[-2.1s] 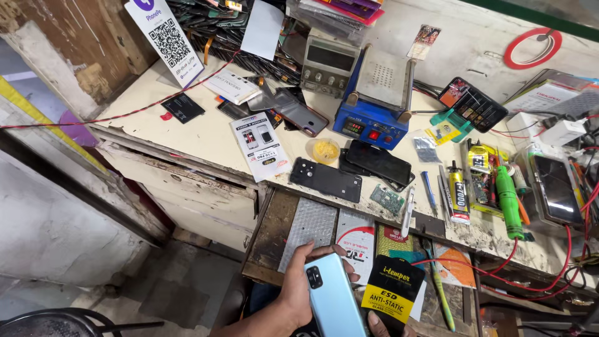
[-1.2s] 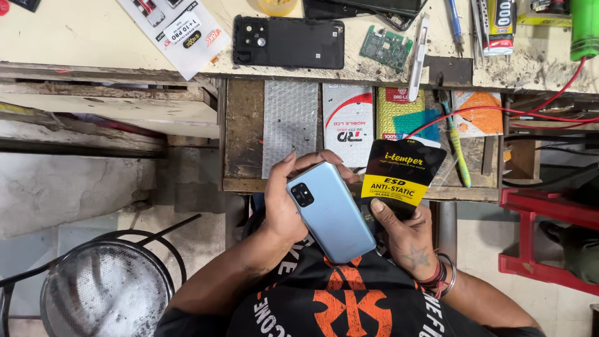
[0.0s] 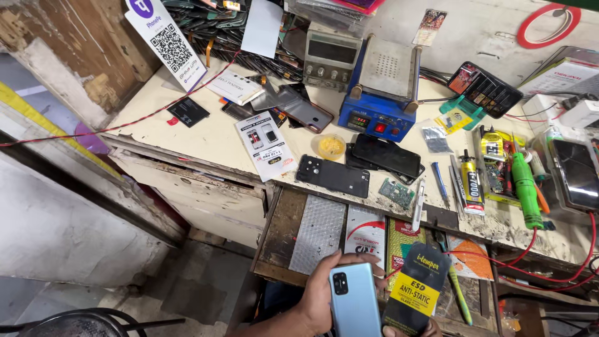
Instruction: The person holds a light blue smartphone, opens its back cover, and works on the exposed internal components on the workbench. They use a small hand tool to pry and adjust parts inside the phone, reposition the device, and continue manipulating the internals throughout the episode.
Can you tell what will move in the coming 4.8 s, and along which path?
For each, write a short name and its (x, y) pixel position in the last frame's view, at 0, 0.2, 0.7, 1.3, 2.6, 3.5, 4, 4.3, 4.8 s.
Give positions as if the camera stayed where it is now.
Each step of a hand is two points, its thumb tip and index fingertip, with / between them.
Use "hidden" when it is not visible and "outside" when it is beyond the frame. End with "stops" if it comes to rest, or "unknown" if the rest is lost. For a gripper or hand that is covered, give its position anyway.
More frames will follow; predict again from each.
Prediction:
light blue smartphone body: (356, 303) (354, 302) (356, 305) (352, 324) (360, 327) (368, 320) (375, 320) (377, 321) (381, 320)
light blue phone back cover: (356, 303) (354, 302) (356, 305) (352, 324) (360, 327) (368, 320) (375, 320) (377, 321) (381, 320)
black and yellow screen protector card: (416, 288) (421, 291) (427, 290) (428, 294) (439, 271) (429, 254) (430, 255) (426, 265) (410, 266)
left hand: (337, 251)/(373, 263) (338, 255)/(369, 266) (343, 261)/(374, 270) (339, 270)/(372, 289) (354, 275)/(385, 283) (365, 273)/(387, 271) (378, 274)/(399, 276) (380, 277)/(403, 277) (381, 266)/(407, 289)
right hand: (379, 310)/(390, 286) (376, 304)/(386, 282) (379, 304)/(387, 282) (380, 324)/(383, 312) (386, 298)/(392, 288) (396, 289)/(398, 280) (404, 288)/(405, 274) (403, 290)/(403, 272) (402, 288)/(399, 274)

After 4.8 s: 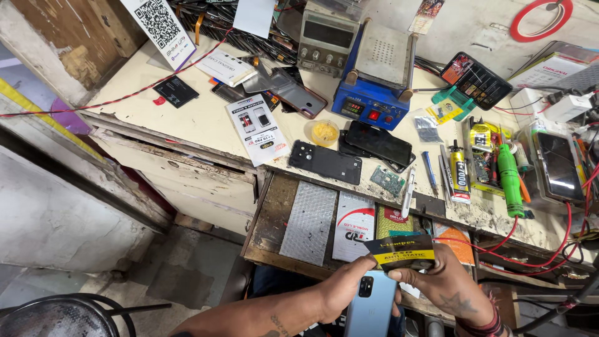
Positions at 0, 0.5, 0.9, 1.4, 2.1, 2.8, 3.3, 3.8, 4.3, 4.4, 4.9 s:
light blue smartphone body: (371, 306) (373, 313) (368, 323) (355, 325) (374, 294) (368, 301) (373, 290) (366, 306) (370, 297) stops
light blue phone back cover: (371, 306) (373, 313) (368, 323) (355, 325) (374, 294) (368, 301) (373, 290) (366, 306) (370, 297) (371, 296) (373, 294)
black and yellow screen protector card: (402, 254) (431, 230) (429, 258) (383, 265) (427, 246) (428, 245) (439, 237) (438, 248) (437, 241) (435, 239) (437, 233)
left hand: (372, 253)/(397, 276) (374, 251)/(400, 280) (369, 263)/(391, 285) (351, 260)/(381, 295) (361, 254)/(394, 291) (356, 258)/(390, 296) (357, 257)/(389, 287) (346, 329)/(380, 316) (370, 328)/(387, 316) (377, 324)/(388, 316) (382, 320)/(388, 308)
right hand: (392, 276)/(390, 262) (397, 261)/(398, 252) (392, 275)/(399, 263) (371, 274)/(373, 270) (400, 265)/(404, 250) (393, 265)/(395, 258) (401, 261)/(403, 246) (397, 273)/(398, 260) (397, 267)/(399, 250) (398, 265)/(400, 251) (399, 259)/(400, 251)

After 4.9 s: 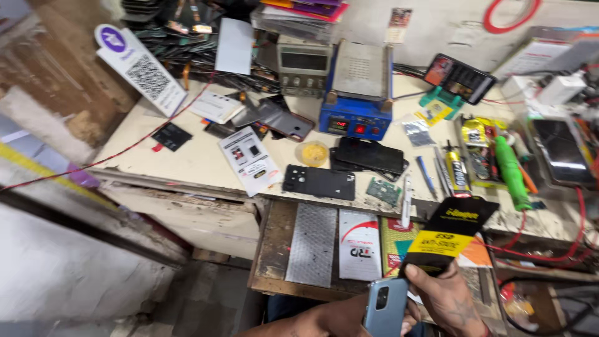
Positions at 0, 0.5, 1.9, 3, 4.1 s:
light blue smartphone body: (385, 310) (383, 309) (335, 258) (343, 269) (377, 256)
light blue phone back cover: (387, 310) (385, 309) (335, 258) (343, 269) (377, 256)
black and yellow screen protector card: (446, 237) (440, 232) (418, 260) (397, 258) (439, 211)
left hand: outside/(405, 323) outside/(404, 314) (336, 273)/(342, 233) (370, 300)/(342, 240) (349, 294)/(355, 230)
right hand: (410, 269)/(411, 260) (407, 266)/(407, 261) (396, 297)/(392, 292) (383, 291)/(379, 273) (420, 246)/(414, 232)

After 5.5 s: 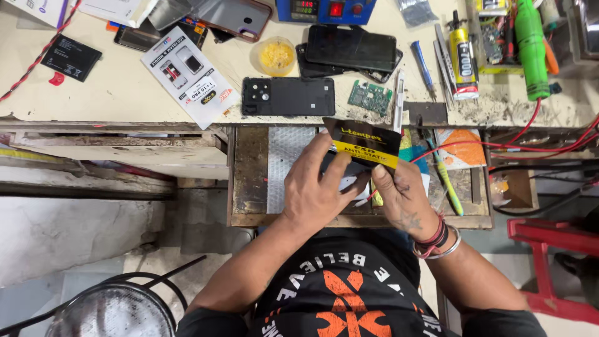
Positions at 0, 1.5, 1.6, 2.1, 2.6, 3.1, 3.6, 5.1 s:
light blue smartphone body: (337, 167) (344, 166) (346, 165) (348, 162) (353, 163) (352, 156) (360, 163) (402, 146)
black and yellow screen protector card: (364, 146) (374, 187) (412, 170) (444, 31) stops
left hand: (361, 174)/(344, 151) (355, 175)/(336, 156) (355, 176)/(335, 158) (355, 174)/(341, 151) (356, 182)/(348, 155) (360, 193)/(342, 167) (359, 189)/(333, 165) (355, 210)/(337, 156)
right hand: (374, 168)/(366, 161) (373, 191)/(371, 179) (390, 185)/(393, 172) (462, 73)/(515, 42) (356, 175)/(355, 148) (356, 169)/(359, 147) (369, 174)/(372, 154) (423, 152)/(418, 146)

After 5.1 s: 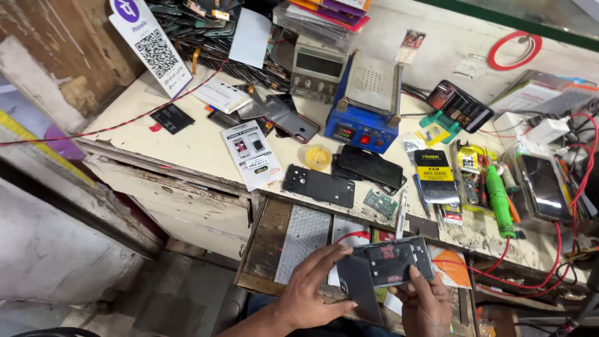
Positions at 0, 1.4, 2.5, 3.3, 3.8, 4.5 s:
light blue smartphone body: (398, 261) (380, 273) (377, 283) (375, 268) (338, 252) (345, 255)
light blue phone back cover: (358, 288) (321, 277) (296, 327) (249, 285) (278, 253) (341, 313)
left hand: (353, 306)/(348, 248) (346, 306)/(327, 245) (341, 327)/(300, 271) (272, 286)/(251, 235) (304, 288)/(287, 228) (321, 312)/(352, 318)
right hand: (416, 271)/(412, 264) (412, 279)/(407, 270) (409, 299)/(408, 289) (399, 284)/(397, 274) (367, 273)/(363, 265) (378, 298)/(374, 280)

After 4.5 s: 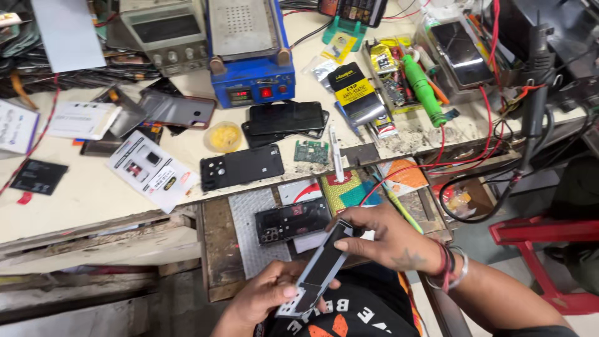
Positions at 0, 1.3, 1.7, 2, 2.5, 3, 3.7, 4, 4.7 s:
light blue phone back cover: (318, 270) (478, 47) (478, 47) (478, 47) (478, 47) (478, 47) (478, 47) (478, 47) hidden
red charging cable: (435, 166) (435, 166) (435, 166) (435, 166) (435, 166) (435, 166) (443, 168) (437, 169) (441, 131)
left hand: (287, 292)/(327, 273) (273, 248)/(269, 233) (275, 248)/(273, 234) (279, 249)/(277, 236) (276, 244)/(275, 230) (284, 253)/(265, 214) (285, 263)/(257, 214) stops
right hand: (339, 246)/(331, 230) (415, 34)/(416, 29) outside outside outside (390, 137)/(384, 113) (355, 259)/(341, 249) (364, 235)/(357, 229) outside

